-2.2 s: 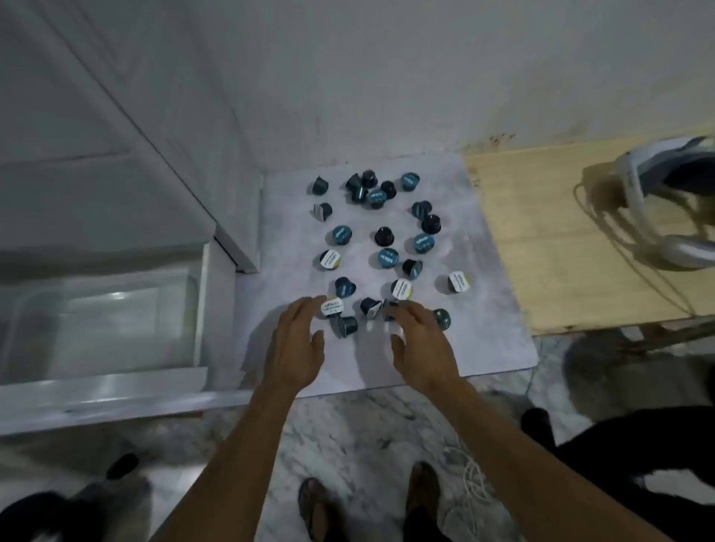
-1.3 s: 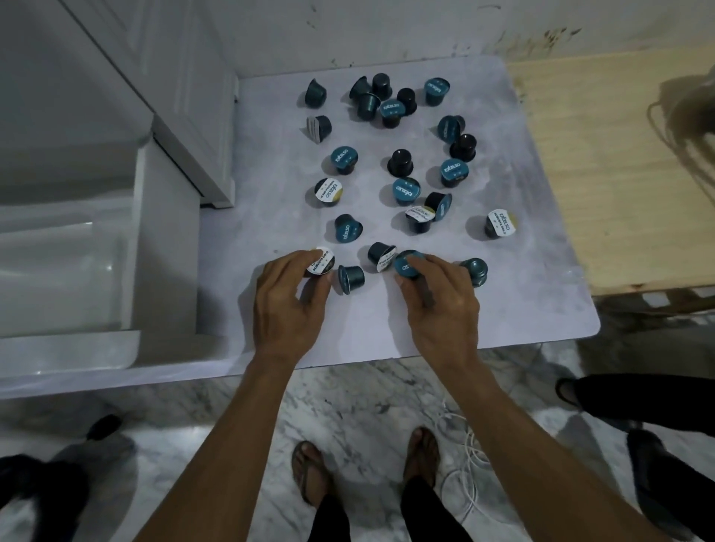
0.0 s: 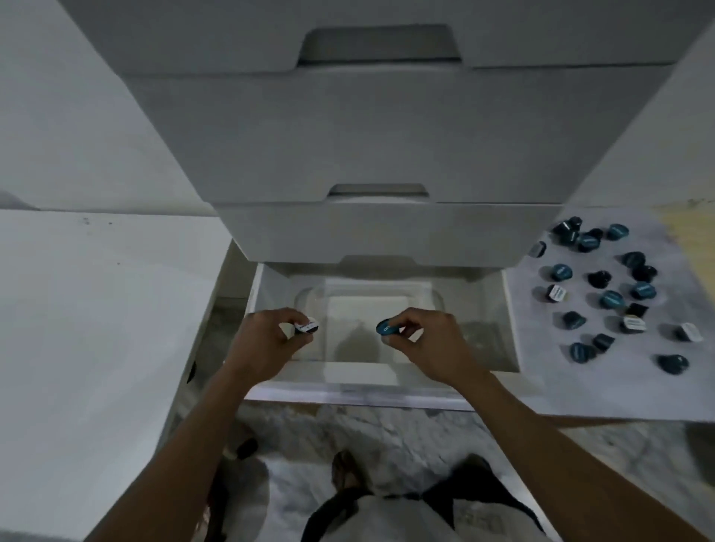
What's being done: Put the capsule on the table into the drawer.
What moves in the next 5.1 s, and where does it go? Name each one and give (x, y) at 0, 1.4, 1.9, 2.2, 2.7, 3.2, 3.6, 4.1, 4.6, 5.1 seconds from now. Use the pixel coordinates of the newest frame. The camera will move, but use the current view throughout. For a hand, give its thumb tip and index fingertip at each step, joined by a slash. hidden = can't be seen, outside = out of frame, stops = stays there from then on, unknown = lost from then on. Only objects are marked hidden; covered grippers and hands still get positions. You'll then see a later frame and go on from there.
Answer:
white-lidded coffee capsule: (306, 327) (323, 361) stops
teal coffee capsule: (388, 327) (342, 362) stops
left hand: (311, 337)/(308, 325) (321, 359)/(326, 349) (319, 347)/(324, 329) (357, 316)/(353, 289) (602, 333)/(584, 294) (626, 389)/(592, 363) (610, 359)/(575, 335) (576, 358)/(577, 345) (579, 368)/(590, 351) (591, 360)/(579, 350)
right hand: (386, 339)/(388, 330) (351, 360)/(347, 354) (351, 347)/(353, 331) (378, 320)/(392, 294) (644, 340)/(654, 312) (682, 377)/(679, 353) (628, 349)/(603, 328) (614, 341)/(610, 340) (625, 355)/(618, 332) (608, 351)/(605, 341)

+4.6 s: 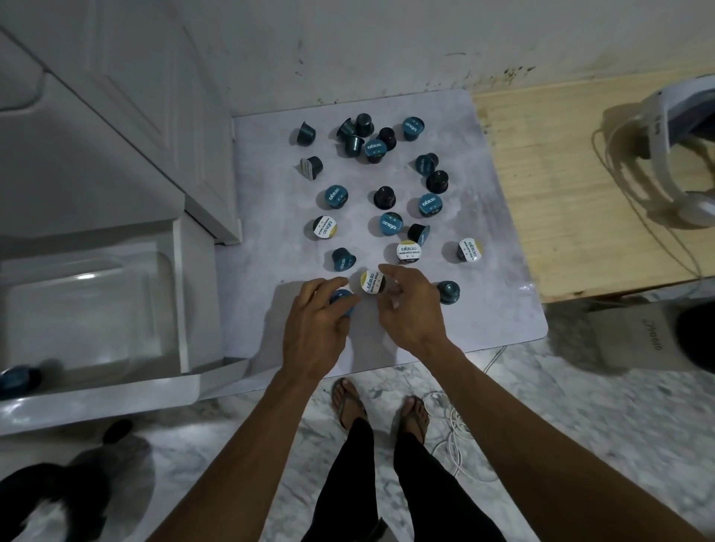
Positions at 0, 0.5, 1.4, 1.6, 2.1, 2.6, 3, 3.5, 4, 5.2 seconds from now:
teal coffee capsule: (341, 300) (342, 299) outside outside (44, 359) (53, 371) (45, 374) stops
white-lidded coffee capsule: (372, 282) (370, 281) (51, 315) (49, 339) (78, 350) (83, 367) (75, 370) stops
teal coffee capsule: (447, 292) (447, 292) (447, 292) (447, 292) (447, 292) (447, 292) (447, 292) (447, 292) (447, 292) (429, 287)
left hand: (341, 318)/(351, 296) (351, 307)/(340, 297) outside outside (23, 386)/(22, 363) (30, 379)/(31, 365) (25, 376)/(25, 356) (41, 299)/(34, 277) (363, 295)/(350, 276) (340, 261)/(322, 252)
right hand: (385, 294)/(384, 267) (371, 292)/(374, 278) (42, 342)/(39, 321) (35, 358)/(37, 342) (65, 364)/(65, 350) (66, 372)/(72, 356) (57, 361)/(64, 350) (37, 295)/(66, 264) (468, 286)/(467, 267) (429, 299)/(437, 285)

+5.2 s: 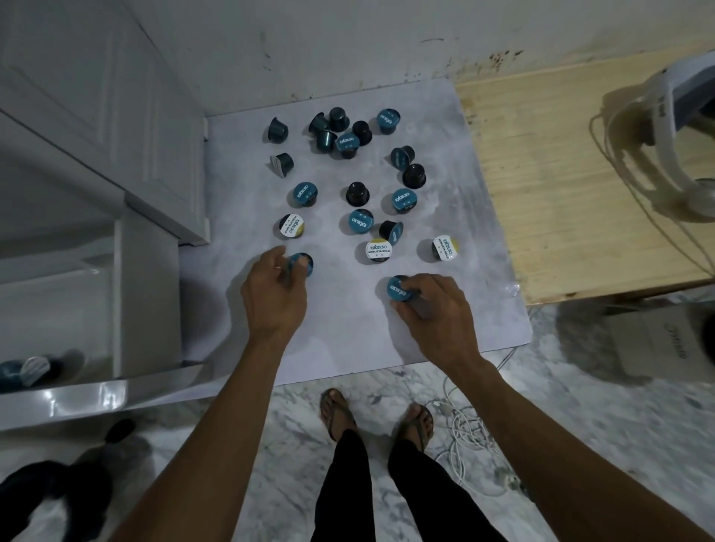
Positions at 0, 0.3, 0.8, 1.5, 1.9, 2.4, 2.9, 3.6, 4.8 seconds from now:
teal coffee capsule: (301, 265) (302, 266) (300, 267) outside outside (35, 327) (47, 351) (52, 365) (52, 366)
teal coffee capsule: (400, 288) (400, 289) (396, 290) outside (12, 326) (61, 325) (67, 332) (75, 356) (79, 360)
left hand: (303, 261)/(287, 252) (318, 283)/(298, 265) (313, 276)/(299, 265) outside outside (32, 350)/(32, 329) (35, 356)/(39, 338) (31, 367)/(48, 348) outside
right hand: (399, 301)/(408, 286) (400, 299)/(408, 282) (394, 305)/(403, 287) outside (0, 341)/(11, 323) (56, 328)/(59, 316) (55, 338)/(56, 320) (64, 341)/(66, 339) outside/(10, 257)

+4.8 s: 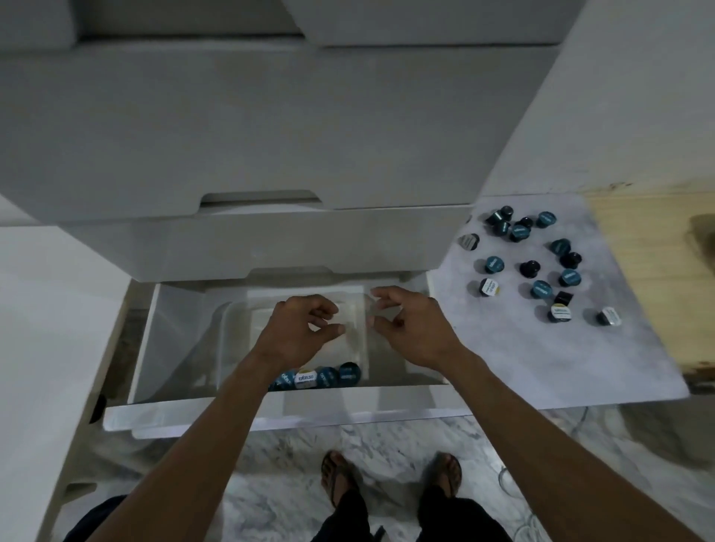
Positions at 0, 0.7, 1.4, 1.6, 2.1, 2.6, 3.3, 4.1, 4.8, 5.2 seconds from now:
white-lidded coffee capsule: (560, 313) (560, 313) (559, 313) (561, 312) (568, 309) (312, 356) (244, 344) (240, 362) stops
white-lidded coffee capsule: (609, 316) (609, 316) (606, 316) (610, 315) (619, 300) (452, 323) (277, 340) (269, 355) (262, 361) (263, 362)
left hand: (344, 328)/(336, 314) (594, 321)/(580, 305) (571, 321)/(559, 308) (572, 320)/(561, 308) (577, 323)/(574, 307) (322, 377)/(309, 356) (247, 352)/(244, 341) (235, 351)/(238, 348) (235, 355)/(243, 340) (238, 342)/(243, 321)
right hand: (370, 318)/(372, 290) (658, 313)/(657, 299) (608, 325)/(609, 313) (612, 322)/(613, 314) (620, 313)/(629, 297) (452, 341)/(458, 321) (277, 350)/(274, 338) (273, 359)/(266, 348) (266, 358)/(261, 347) (266, 340)/(274, 314)

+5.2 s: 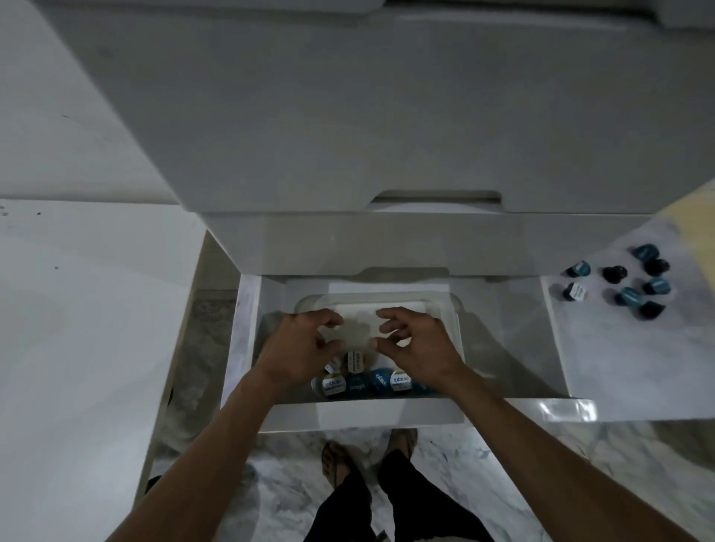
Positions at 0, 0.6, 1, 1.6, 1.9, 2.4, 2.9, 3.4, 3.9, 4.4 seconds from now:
white-lidded coffee capsule: (574, 292) (574, 292) (574, 292) (574, 292) (577, 293) (577, 300) (582, 303) (658, 321) (575, 354) (386, 375)
teal coffee capsule: (650, 310) (650, 310) (650, 310) (650, 310) (650, 310) (650, 313) (646, 315) (709, 308) (665, 313) (473, 353)
left hand: (342, 342)/(343, 319) (550, 345)/(538, 317) (699, 371)/(680, 348) (599, 309)/(581, 287) (593, 306)/(576, 287) (593, 306)/(575, 295) (598, 311)/(581, 301) (671, 329)/(668, 315) (596, 370)/(588, 350) (401, 390)/(396, 374)
right hand: (374, 342)/(377, 314) (600, 345)/(604, 310) outside (672, 320)/(686, 311) (651, 315)/(668, 312) (651, 310)/(656, 302) (655, 325)/(657, 310) outside (680, 333)/(688, 311) (473, 374)/(477, 354)

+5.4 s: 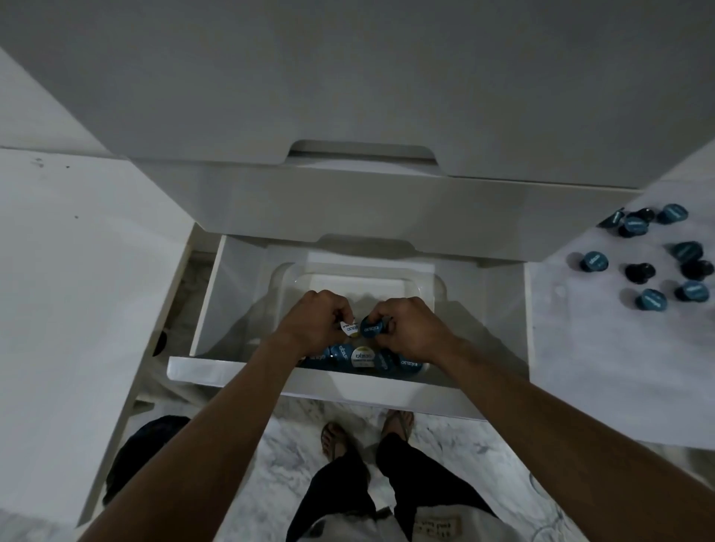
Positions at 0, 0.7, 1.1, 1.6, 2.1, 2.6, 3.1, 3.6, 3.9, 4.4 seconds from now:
teal coffee capsule: (593, 262) (593, 262) (593, 262) (593, 262) (593, 262) (593, 262) (594, 262) (595, 262) (612, 271) (645, 311)
teal coffee capsule: (651, 300) (651, 300) (651, 300) (651, 300) (651, 300) (651, 300) (651, 301) (645, 301) (673, 301) outside
left hand: (349, 341)/(348, 326) (343, 333)/(347, 325) (341, 316)/(338, 301) (399, 331)/(393, 305) (676, 342)/(667, 316) (650, 310)/(631, 286) (606, 276)/(589, 256) (610, 270)/(593, 258) (629, 280)/(611, 266) (658, 333)/(663, 301)
right hand: (375, 342)/(368, 323) (372, 338)/(364, 323) (368, 324)/(367, 299) (424, 337)/(444, 303) outside outside (650, 310)/(660, 294) (646, 307)/(657, 297) (672, 312)/(686, 297) outside

